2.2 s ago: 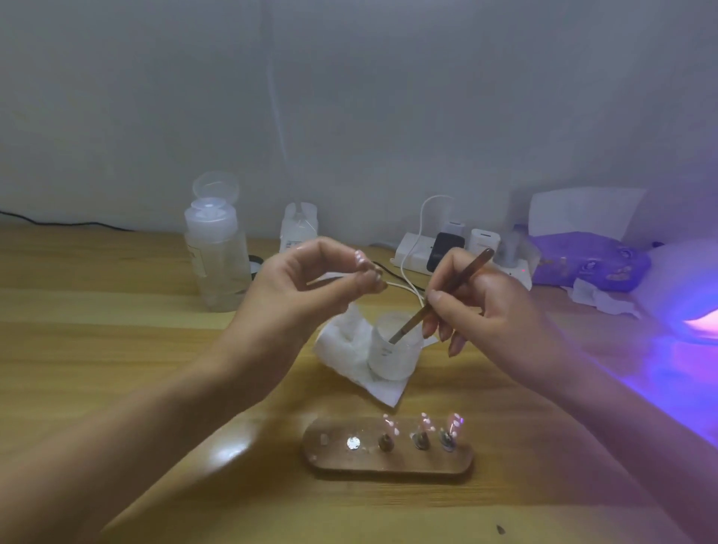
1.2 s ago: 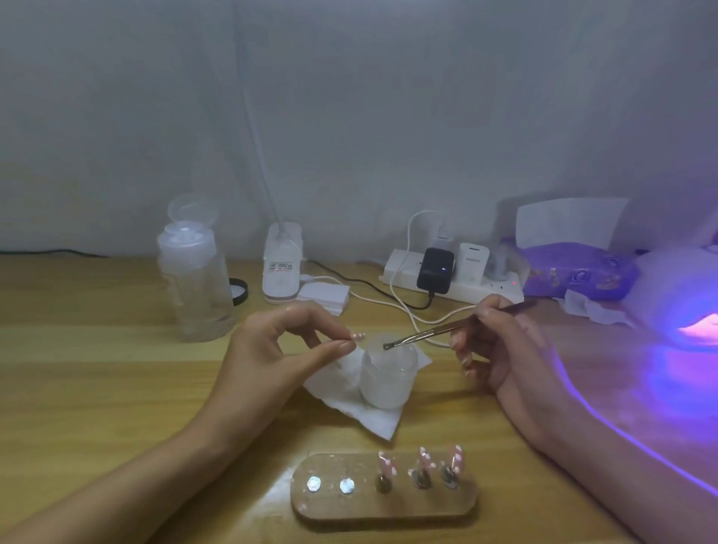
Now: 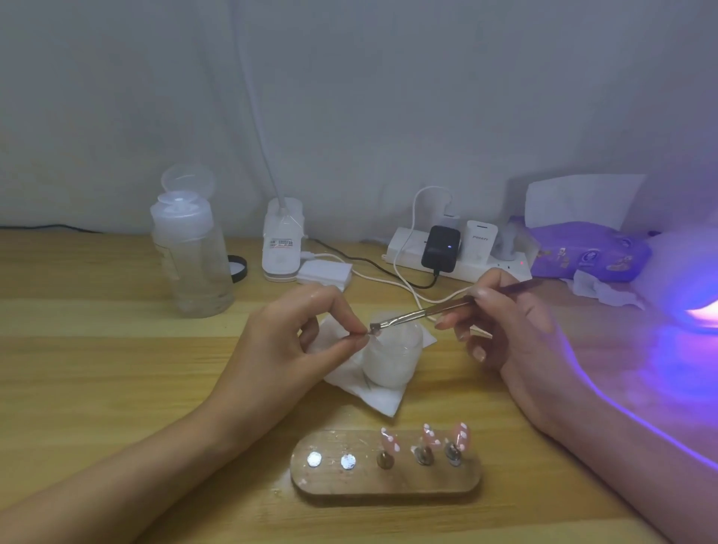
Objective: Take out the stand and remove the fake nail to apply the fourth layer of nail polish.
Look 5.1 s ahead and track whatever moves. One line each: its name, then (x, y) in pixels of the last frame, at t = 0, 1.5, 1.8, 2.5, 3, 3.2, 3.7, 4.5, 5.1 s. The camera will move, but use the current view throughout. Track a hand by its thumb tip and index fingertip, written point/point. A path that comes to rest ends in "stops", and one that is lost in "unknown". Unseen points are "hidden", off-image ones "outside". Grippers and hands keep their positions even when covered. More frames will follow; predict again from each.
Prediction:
thin metallic nail brush: (453, 305) (463, 304) (466, 301) (459, 302) (469, 299) (469, 307) (461, 303) (471, 300) (466, 301)

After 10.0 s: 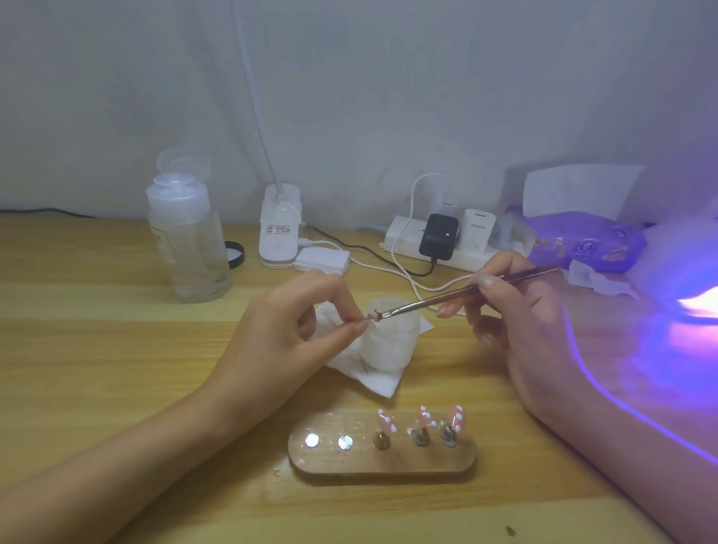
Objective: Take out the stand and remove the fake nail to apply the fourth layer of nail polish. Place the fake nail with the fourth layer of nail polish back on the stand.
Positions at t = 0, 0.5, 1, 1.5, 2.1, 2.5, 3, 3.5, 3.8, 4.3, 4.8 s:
thin metallic nail brush: (468, 290) (465, 288) (472, 286) (466, 291) (470, 294) (519, 284) (534, 294) (526, 277) (526, 277) (530, 272) (518, 267)
pink and white fake nail on a metal holder: (371, 317) (372, 319) (372, 318) (370, 316) (370, 316) (370, 316) (370, 316) (336, 397) (351, 424) (352, 416) (352, 416)
pink and white fake nail on a metal holder: (385, 430) (385, 430) (385, 430) (385, 430) (385, 430) (385, 430) (385, 430) (385, 430) (385, 430) (385, 430) (385, 414)
left hand: (364, 328)/(353, 332) (365, 329)/(354, 330) (364, 328)/(354, 334) (372, 327)/(357, 334) (374, 327)/(359, 334) (372, 328)/(358, 335) (371, 329)/(356, 333) (343, 414)/(348, 408) (355, 448)/(360, 434) (350, 489)/(343, 417) (398, 443)/(386, 379)
right hand: (474, 274)/(480, 291) (481, 269)/(486, 290) (485, 271)/(493, 289) (478, 274)/(486, 291) (478, 275)/(492, 294) (521, 267)/(528, 281) (527, 285)/(533, 282) (535, 266)/(537, 262) (530, 265)/(536, 262) (535, 261)/(538, 260) (525, 248)/(533, 262)

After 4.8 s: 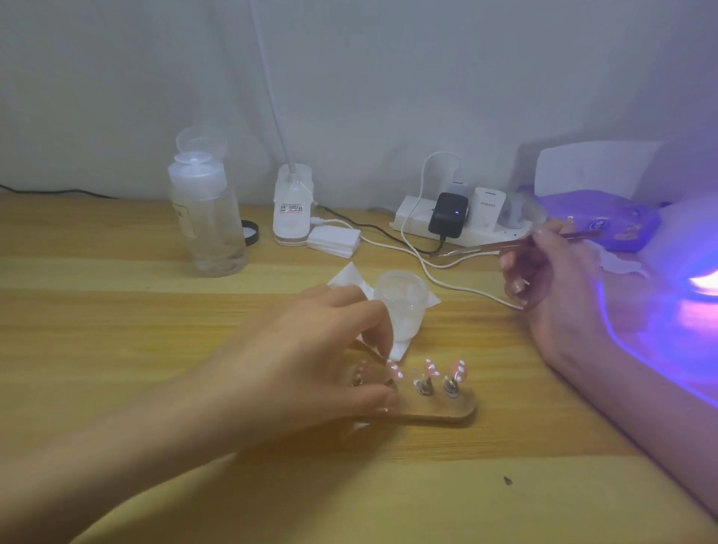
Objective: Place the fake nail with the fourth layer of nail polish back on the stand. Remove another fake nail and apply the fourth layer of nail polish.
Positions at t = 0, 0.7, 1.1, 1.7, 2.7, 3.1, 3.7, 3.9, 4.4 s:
thin metallic nail brush: (525, 242) (502, 248) (470, 245) (467, 251) (466, 263) (477, 265) (465, 263) (467, 261) (474, 259)
pink and white fake nail on a metal holder: (393, 375) (414, 353) (354, 189) (365, 253) (380, 284) stops
left hand: (404, 399)/(394, 344) (422, 348)/(413, 356) (359, 204)/(351, 206) (363, 260)/(367, 255) (372, 290)/(369, 285) (372, 287)/(370, 284) (371, 292)/(367, 291) stops
right hand: (532, 223)/(540, 237) (515, 223)/(532, 247) (467, 225)/(481, 241) (458, 232)/(476, 249) (449, 253)/(463, 269) (490, 246)/(502, 261) (486, 245)/(494, 264) (488, 242)/(500, 264) (491, 241)/(500, 260)

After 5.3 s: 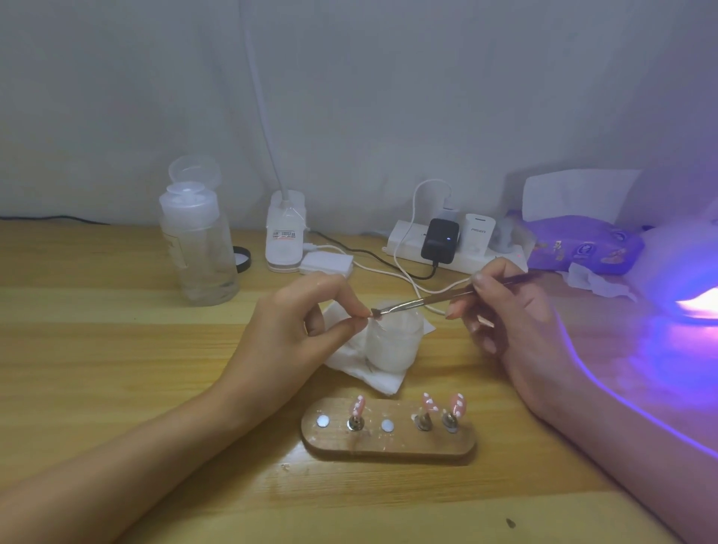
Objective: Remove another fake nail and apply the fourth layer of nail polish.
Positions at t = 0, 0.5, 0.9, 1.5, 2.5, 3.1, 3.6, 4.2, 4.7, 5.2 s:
thin metallic nail brush: (458, 293) (464, 289) (462, 292) (466, 292) (457, 294) (465, 288) (471, 299) (467, 293) (476, 296) (465, 294)
right hand: (472, 267)/(487, 290) (477, 265)/(492, 289) (475, 268)/(487, 290) (477, 267)/(491, 289) (469, 268)/(484, 290) (482, 270)/(492, 290) (480, 277)/(496, 293) (478, 276)/(492, 293) (486, 275)/(499, 295) (476, 276)/(493, 294)

